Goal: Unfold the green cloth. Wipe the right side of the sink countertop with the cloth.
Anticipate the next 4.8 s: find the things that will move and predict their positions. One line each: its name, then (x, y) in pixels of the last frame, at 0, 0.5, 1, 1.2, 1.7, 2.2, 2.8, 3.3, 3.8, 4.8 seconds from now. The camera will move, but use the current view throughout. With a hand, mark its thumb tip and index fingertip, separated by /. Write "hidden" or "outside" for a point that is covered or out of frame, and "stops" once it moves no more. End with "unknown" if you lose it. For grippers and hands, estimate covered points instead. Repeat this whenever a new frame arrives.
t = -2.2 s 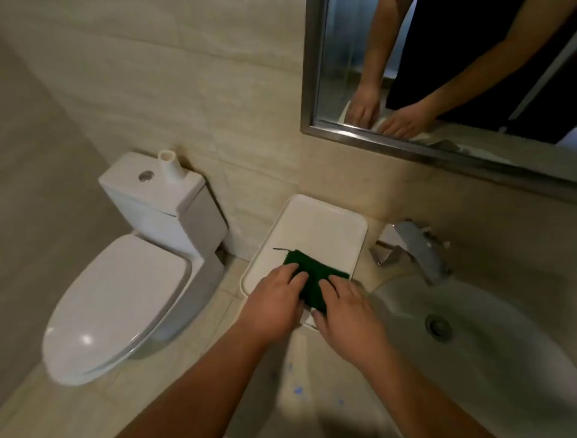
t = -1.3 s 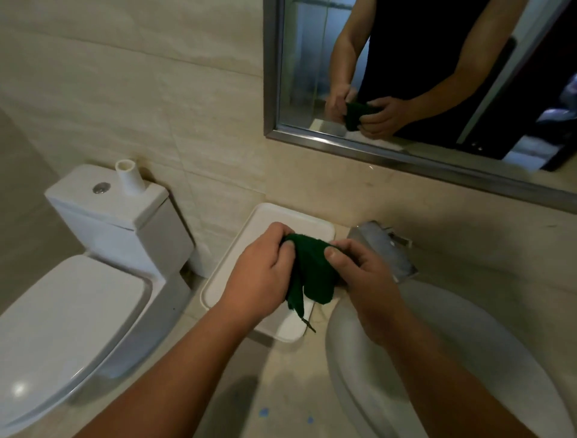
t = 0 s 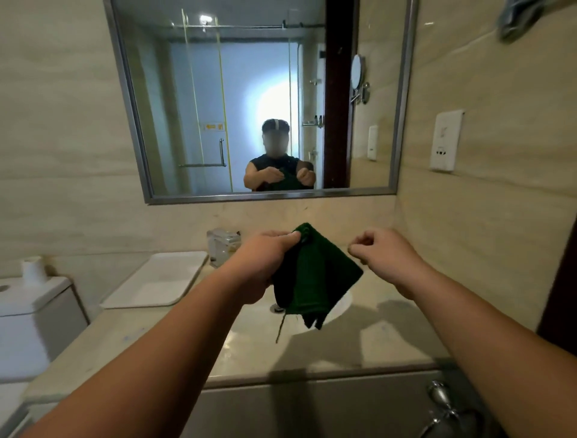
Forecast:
green cloth: (312, 275) (298, 265) (323, 270) (319, 287) (314, 284) (340, 275) (454, 265) (434, 320) (387, 305) (377, 322)
left hand: (298, 236)/(306, 244) (290, 248)/(299, 249) (293, 255)/(305, 248) (309, 254)/(315, 254) (296, 245)/(296, 251) (346, 284)/(336, 270) (420, 271)/(424, 277) (373, 331)/(355, 312) (365, 342)/(340, 323) (337, 381)/(314, 339)
right hand: (349, 248)/(347, 250) (312, 268)/(301, 248) (346, 243)/(337, 244) (321, 260)/(320, 253) (327, 274)/(319, 254) (359, 219)/(346, 210) (487, 210)/(472, 189) (428, 313)/(450, 308) (390, 308)/(391, 296) (376, 321)/(381, 309)

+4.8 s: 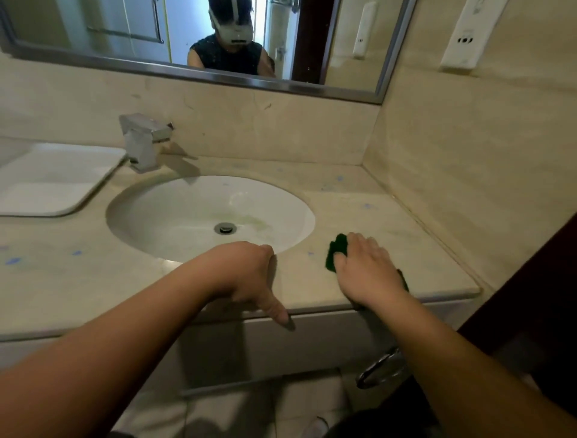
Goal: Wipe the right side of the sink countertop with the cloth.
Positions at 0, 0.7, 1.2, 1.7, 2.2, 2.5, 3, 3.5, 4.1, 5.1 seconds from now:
green cloth: (343, 252) (407, 227) (352, 240) (377, 238) (386, 205) (382, 201) (292, 200) (347, 208) (330, 177) (333, 185)
left hand: (293, 323)/(267, 270) (329, 307)/(291, 277) (328, 312)/(295, 252) (359, 260)/(338, 223) (354, 256)/(341, 225) (346, 255)/(321, 223) (344, 252)/(321, 227) (339, 241)/(334, 210) (328, 236)/(334, 211) (275, 206)/(281, 173)
right hand: (343, 252)/(349, 238) (408, 203)/(404, 205) (321, 229)/(323, 220) (372, 239)/(366, 227) (379, 206)/(381, 211) (385, 205)/(389, 207) (291, 186)/(291, 200) (350, 203)/(347, 198) (323, 176)/(322, 177) (331, 165)/(324, 168)

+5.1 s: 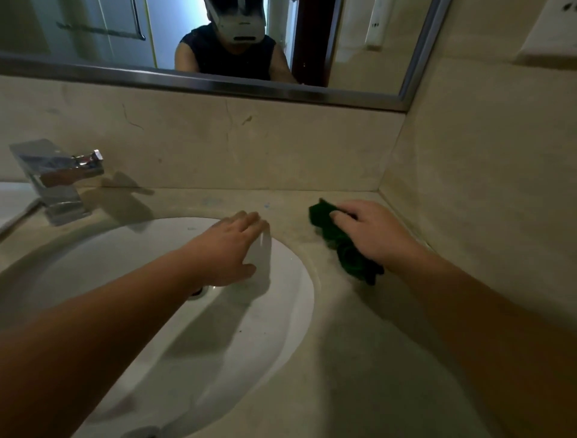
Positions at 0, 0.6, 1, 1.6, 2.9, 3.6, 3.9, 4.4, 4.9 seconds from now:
green cloth: (342, 240) (310, 196) (255, 234) (306, 200) (317, 207) (194, 223) (243, 192) (157, 194) (152, 188)
left hand: (257, 267)/(266, 216) (249, 266)/(266, 215) (190, 240)/(188, 193) (180, 243)/(190, 198) (125, 239)/(144, 203) (117, 234)/(143, 200) (63, 247)/(107, 220) (57, 243)/(107, 218) (84, 266)/(101, 223)
right hand: (338, 210)/(328, 213) (307, 198)/(308, 192) (254, 212)/(240, 212) (291, 209)/(288, 195) (316, 219)/(315, 221) (201, 216)/(181, 216) (239, 203)/(240, 196) (155, 205)/(145, 194) (139, 202)/(126, 190)

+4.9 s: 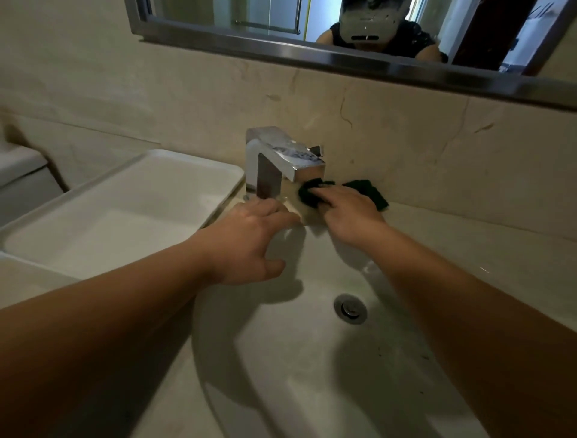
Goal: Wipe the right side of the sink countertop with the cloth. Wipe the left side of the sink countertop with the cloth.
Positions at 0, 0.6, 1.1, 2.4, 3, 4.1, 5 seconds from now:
green cloth: (338, 191) (473, 239) outside (525, 400) outside outside outside
left hand: (282, 266)/(296, 222) (286, 272)/(293, 225) (293, 291)/(290, 247) outside/(442, 324) outside outside (68, 429)/(88, 332)
right hand: (323, 204)/(309, 187) (469, 246)/(453, 230) outside outside/(541, 345) outside outside (349, 430)/(337, 402)

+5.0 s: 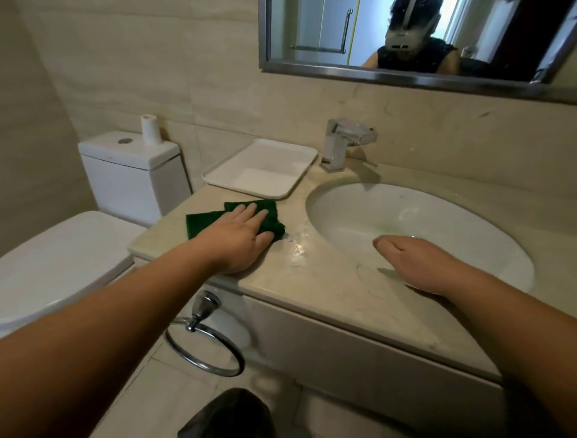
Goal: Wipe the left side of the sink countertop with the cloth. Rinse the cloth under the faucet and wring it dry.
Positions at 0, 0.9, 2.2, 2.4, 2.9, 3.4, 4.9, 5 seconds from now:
green cloth: (239, 220) (200, 225) (271, 274) (363, 305) (406, 249) (389, 276) (410, 227) (405, 219)
left hand: (273, 231)/(267, 206) (217, 235)/(213, 210) (302, 303)/(302, 260) (394, 343)/(397, 290) (410, 246)/(394, 253) (428, 290)/(422, 277) (427, 181)/(432, 206) (410, 169)/(419, 190)
right hand: (390, 246)/(383, 248) (319, 267)/(330, 237) (458, 378)/(452, 295) (458, 378)/(451, 297) (460, 376)/(458, 293) (459, 378)/(457, 291) (426, 207)/(423, 204) (420, 201)/(415, 204)

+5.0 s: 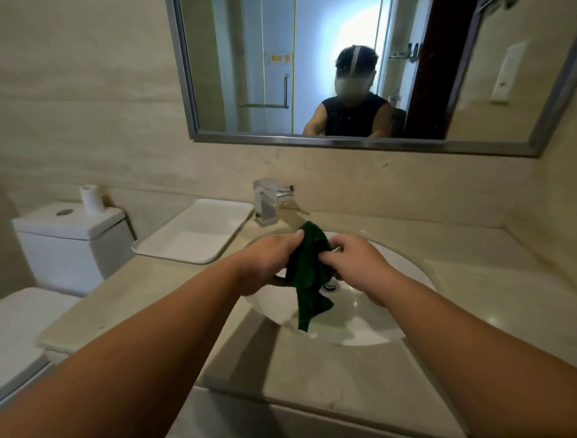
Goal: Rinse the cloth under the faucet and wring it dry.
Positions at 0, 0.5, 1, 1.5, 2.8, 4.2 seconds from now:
green cloth: (309, 273) (273, 257) (272, 252) (279, 252) (283, 245) (304, 252)
left hand: (304, 230)/(317, 245) (276, 224)/(276, 240) (283, 215)/(280, 232) (289, 223)/(286, 225) (293, 207)/(299, 210) (283, 210)/(289, 205)
right hand: (321, 255)/(319, 257) (293, 194)/(294, 205) (299, 185)/(303, 196) (286, 231)/(284, 224) (303, 215)/(302, 208) (321, 242)/(324, 245)

